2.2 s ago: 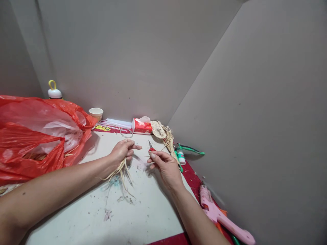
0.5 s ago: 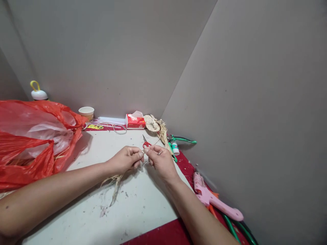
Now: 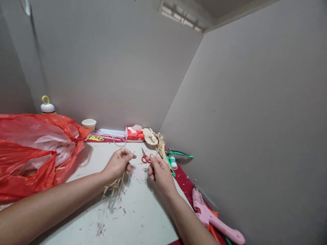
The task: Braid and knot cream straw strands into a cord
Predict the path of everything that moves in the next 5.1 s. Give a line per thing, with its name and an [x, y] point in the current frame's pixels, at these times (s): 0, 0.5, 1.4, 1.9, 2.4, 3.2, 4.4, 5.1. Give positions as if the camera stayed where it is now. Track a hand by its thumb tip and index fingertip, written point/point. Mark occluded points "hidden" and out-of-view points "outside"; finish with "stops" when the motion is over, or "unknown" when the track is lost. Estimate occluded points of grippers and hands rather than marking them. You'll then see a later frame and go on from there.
small bunch of cream straw strands: [122, 177] [119, 192] [120, 186] [125, 190] [128, 183] [133, 177] [127, 181] [135, 174]
left hand: [136, 155]/[131, 158] [143, 164]/[138, 169] [140, 169]/[139, 170] [145, 182]/[141, 181] [145, 169]/[141, 167] [142, 166]/[140, 161] [146, 170]/[141, 171] [134, 173]/[137, 175]
right hand: [151, 155]/[146, 161] [146, 158]/[143, 160] [146, 168]/[144, 173] [148, 172]/[147, 178] [146, 172]/[148, 179] [144, 164]/[145, 169] [146, 166]/[142, 165] [141, 168]/[137, 168]

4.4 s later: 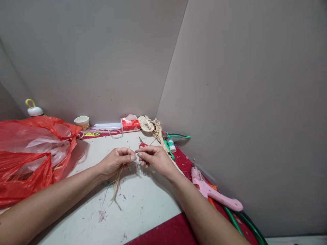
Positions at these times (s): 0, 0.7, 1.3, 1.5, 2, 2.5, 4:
small bunch of cream straw strands: [120, 171] [129, 163] [136, 170] [137, 167] [140, 171] [142, 177] [136, 176]
left hand: [137, 158]/[134, 160] [129, 162]/[132, 164] [134, 170]/[132, 170] [138, 170]/[134, 169] [144, 174]/[139, 169] [144, 177]/[141, 173] [134, 177]/[137, 179]
right hand: [138, 154]/[136, 154] [134, 157]/[131, 158] [138, 163]/[132, 154] [140, 167]/[131, 159] [144, 169]/[133, 161] [143, 171]/[135, 163] [138, 172]/[132, 164]

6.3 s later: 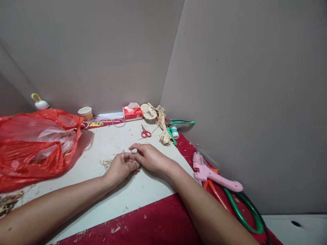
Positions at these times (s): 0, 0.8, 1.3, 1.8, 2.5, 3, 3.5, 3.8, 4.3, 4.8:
small bunch of cream straw strands: [108, 163] [108, 163] [108, 162] [117, 153] [130, 153] [129, 159] [129, 160] [127, 156] [127, 161] [128, 157]
left hand: [140, 164]/[139, 163] [139, 162]/[136, 162] [138, 164]/[134, 164] [131, 166]/[133, 170] [129, 163]/[130, 167] [126, 162]/[129, 163] [125, 162]/[129, 158] [125, 160]/[127, 156] [125, 161]/[129, 158] [123, 159]/[128, 155]
right hand: [138, 155]/[129, 150] [141, 161]/[138, 164] [142, 164]/[143, 168] [137, 161]/[134, 163] [132, 159]/[131, 155] [129, 157]/[128, 158] [128, 157]/[129, 156] [127, 160]/[129, 158] [128, 158]/[128, 157] [133, 155]/[128, 152]

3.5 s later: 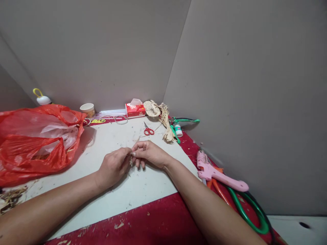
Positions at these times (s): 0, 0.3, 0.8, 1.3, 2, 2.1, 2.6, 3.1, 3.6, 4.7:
small bunch of cream straw strands: [132, 158] [130, 154] [130, 158] [131, 155] [127, 159] [125, 162] [124, 168] [122, 169] [125, 175] [116, 168]
left hand: [128, 159]/[132, 155] [128, 157]/[131, 153] [128, 158]/[133, 156] [127, 156]/[131, 153] [124, 163]/[128, 159] [123, 166]/[127, 162] [117, 179]/[124, 176] [116, 183]/[118, 187] [110, 183]/[109, 191] [111, 161]/[102, 182]
right hand: [131, 154]/[132, 154] [130, 157]/[132, 155] [131, 156]/[131, 155] [136, 153]/[131, 149] [127, 163]/[131, 164] [126, 168]/[129, 168] [129, 180]/[130, 184] [129, 183]/[130, 188] [131, 193]/[137, 201] [129, 163]/[139, 172]

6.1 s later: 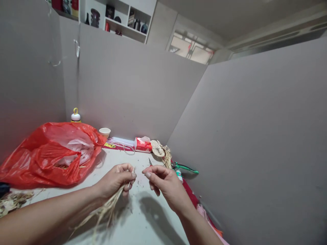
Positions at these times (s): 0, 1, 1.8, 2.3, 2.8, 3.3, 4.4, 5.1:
small bunch of cream straw strands: [117, 196] [120, 169] [119, 169] [120, 169] [120, 170] [121, 169] [121, 169] [119, 172]
left hand: [139, 176]/[133, 176] [135, 143]/[131, 147] [132, 144]/[128, 149] [131, 144]/[126, 148] [132, 146]/[128, 150] [132, 144]/[126, 150] [132, 145]/[127, 149] [127, 151]/[124, 157]
right hand: [146, 171]/[144, 175] [135, 143]/[135, 144] [134, 147]/[135, 148] [132, 148]/[132, 149] [133, 148]/[134, 150] [133, 151]/[133, 150] [132, 151]/[134, 152] [129, 153]/[131, 151]

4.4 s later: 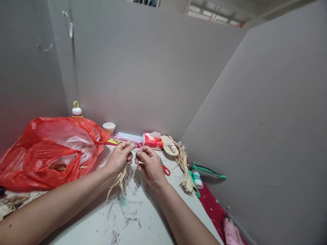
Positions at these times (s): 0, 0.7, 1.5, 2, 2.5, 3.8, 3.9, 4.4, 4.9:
small bunch of cream straw strands: [123, 174] [122, 174] [123, 159] [123, 159] [124, 161] [128, 164] stops
left hand: [137, 144]/[132, 149] [132, 150]/[129, 157] [125, 149]/[125, 149] [125, 150]/[125, 151] [125, 152]/[125, 153] unknown

